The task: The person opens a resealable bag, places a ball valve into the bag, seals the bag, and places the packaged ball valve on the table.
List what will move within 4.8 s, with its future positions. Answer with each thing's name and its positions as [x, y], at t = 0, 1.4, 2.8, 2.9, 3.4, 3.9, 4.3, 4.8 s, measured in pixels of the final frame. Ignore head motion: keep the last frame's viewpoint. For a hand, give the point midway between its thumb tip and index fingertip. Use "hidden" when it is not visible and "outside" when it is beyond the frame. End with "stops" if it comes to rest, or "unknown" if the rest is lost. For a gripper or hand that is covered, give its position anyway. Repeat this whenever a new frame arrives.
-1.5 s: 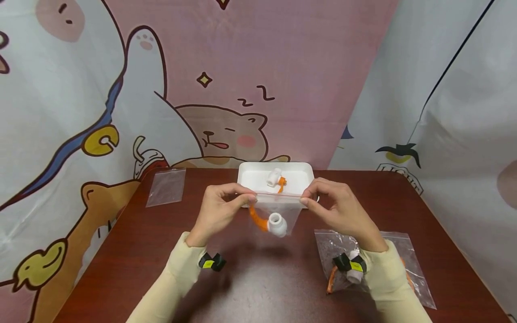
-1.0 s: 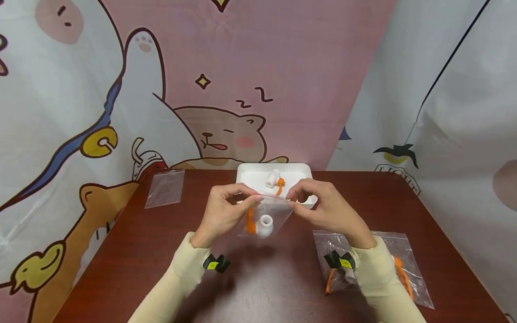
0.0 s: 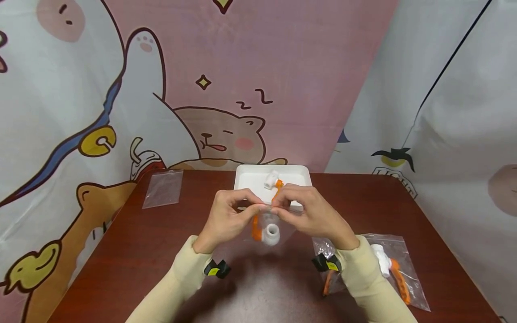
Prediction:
clear resealable bag containing a white and orange ball valve: [269, 229] [267, 229] [268, 222] [266, 222] [266, 236] [273, 249] [287, 258] [296, 264]
left hand: [272, 209] [258, 204] [262, 214] [261, 215] [261, 227] [271, 242] [285, 251] [294, 256]
right hand: [279, 213] [302, 215] [297, 190] [298, 189] [315, 188] [322, 197] stops

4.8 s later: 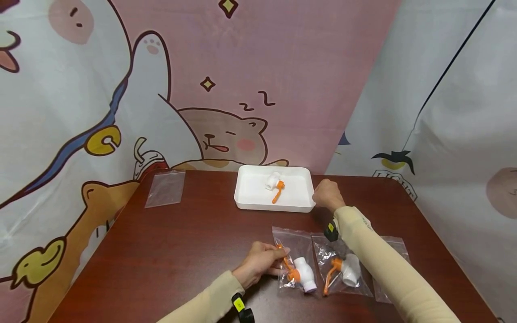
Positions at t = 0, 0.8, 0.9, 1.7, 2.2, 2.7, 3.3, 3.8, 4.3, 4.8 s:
clear resealable bag: [165, 189] [165, 189] [165, 189] [165, 189] [165, 189] [167, 187] [171, 192] [176, 199] stops
left hand: [295, 255] [281, 257] [279, 251] [248, 205] [207, 179] [183, 184] [184, 196] [189, 202] [176, 186] [172, 184]

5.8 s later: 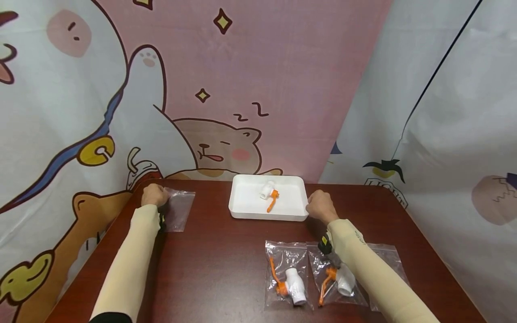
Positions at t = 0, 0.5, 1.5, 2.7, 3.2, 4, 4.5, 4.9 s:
clear resealable bag: [176, 210] [182, 208] [211, 200] [250, 217] [263, 229] [265, 239] [264, 238] [266, 234]
left hand: [172, 196] [178, 190] [207, 178] [248, 193] [264, 203] [274, 213] [265, 208] [274, 221]
right hand: [320, 209] [320, 209] [318, 210] [313, 199] [298, 195] [286, 222] [284, 227] [276, 228]

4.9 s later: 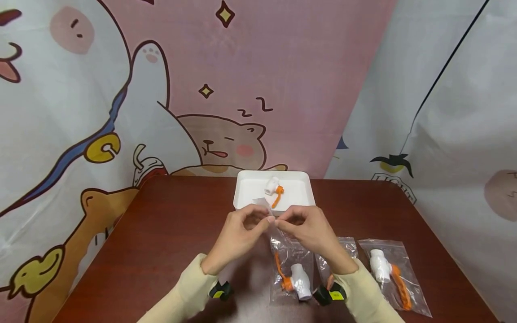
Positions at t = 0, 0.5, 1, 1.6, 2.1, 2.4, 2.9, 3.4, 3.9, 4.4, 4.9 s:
clear resealable bag: [270, 231] [273, 229] [271, 231] [267, 236] [264, 241] [261, 238] [261, 246] [258, 248] [256, 247] [252, 246] [250, 245]
left hand: [278, 218] [280, 219] [275, 220] [259, 220] [256, 221] [261, 216] [262, 224] [264, 224] [262, 218] [257, 214] [256, 213]
right hand: [281, 225] [276, 229] [278, 225] [292, 224] [291, 228] [287, 227] [290, 225] [286, 227] [283, 217] [287, 192] [286, 182]

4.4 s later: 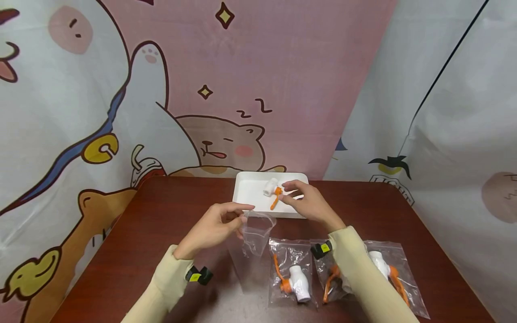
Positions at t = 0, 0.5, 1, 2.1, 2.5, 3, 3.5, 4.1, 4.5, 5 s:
clear resealable bag: [250, 248] [249, 247] [246, 247] [240, 244] [240, 244] [241, 244] [242, 243] [243, 243] [245, 243] [250, 243]
white ball valve with orange handle: [273, 189] [273, 189] [273, 189] [274, 189] [276, 182] [280, 173] [283, 171] [281, 182] [274, 202] [270, 216]
left hand: [256, 215] [255, 214] [254, 213] [253, 213] [254, 213] [256, 213] [258, 213] [260, 213] [263, 212] [266, 210]
right hand: [286, 193] [285, 183] [277, 189] [279, 189] [280, 184] [284, 175] [289, 172] [288, 185] [280, 202] [276, 219]

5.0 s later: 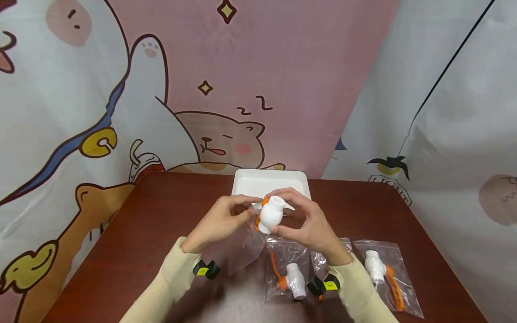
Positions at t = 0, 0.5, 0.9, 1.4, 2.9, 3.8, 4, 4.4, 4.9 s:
clear resealable bag: [248, 240] [251, 239] [254, 242] [252, 240] [262, 240] [279, 235] [279, 237] [275, 232] [276, 227]
white ball valve with orange handle: [271, 214] [266, 219] [264, 221] [266, 219] [262, 236] [276, 235] [273, 237] [270, 231] [268, 225]
left hand: [265, 208] [265, 208] [264, 207] [264, 202] [255, 202] [264, 221] [263, 221] [262, 218] [265, 208]
right hand: [275, 217] [272, 222] [269, 224] [271, 220] [274, 232] [292, 216] [297, 216] [300, 214] [306, 211]

